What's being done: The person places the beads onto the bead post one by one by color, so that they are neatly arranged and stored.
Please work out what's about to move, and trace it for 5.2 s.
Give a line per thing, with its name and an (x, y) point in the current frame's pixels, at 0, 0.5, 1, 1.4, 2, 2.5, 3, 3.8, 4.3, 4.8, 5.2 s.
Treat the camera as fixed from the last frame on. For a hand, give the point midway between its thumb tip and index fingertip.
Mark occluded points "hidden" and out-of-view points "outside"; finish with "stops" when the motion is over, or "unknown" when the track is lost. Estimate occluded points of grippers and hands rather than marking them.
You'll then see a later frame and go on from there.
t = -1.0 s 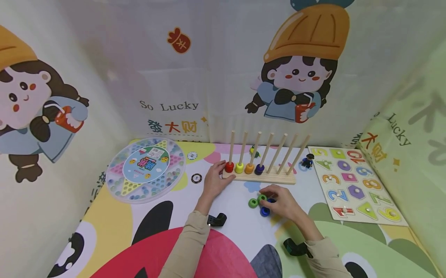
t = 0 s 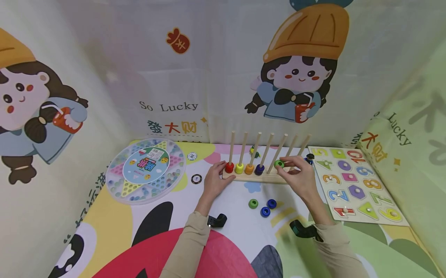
green wooden bead: (279, 164) (290, 135) (268, 171) stops
blue wooden bead: (272, 204) (272, 204) (272, 204) (272, 204) (272, 204) (272, 202) (277, 189) (298, 145) (301, 133) (300, 132) (278, 172)
right hand: (279, 165) (293, 134) (292, 138) (281, 184) (274, 208) (273, 206) (279, 192) (301, 147) (304, 133) (303, 132) (300, 138)

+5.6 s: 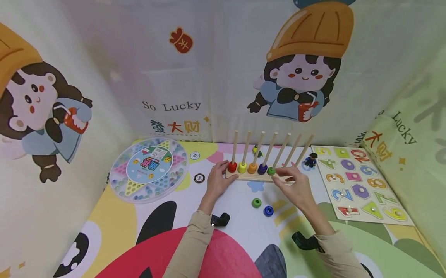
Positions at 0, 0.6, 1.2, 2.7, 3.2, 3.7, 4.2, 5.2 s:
green wooden bead: (256, 202) (256, 204) (266, 185) (289, 134) (273, 168) stops
blue wooden bead: (268, 211) (268, 211) (268, 211) (268, 211) (268, 211) (268, 211) (269, 211) (293, 161)
right hand: (275, 176) (254, 208) (266, 188) (291, 134) (294, 140) (272, 197) (268, 214) (294, 162)

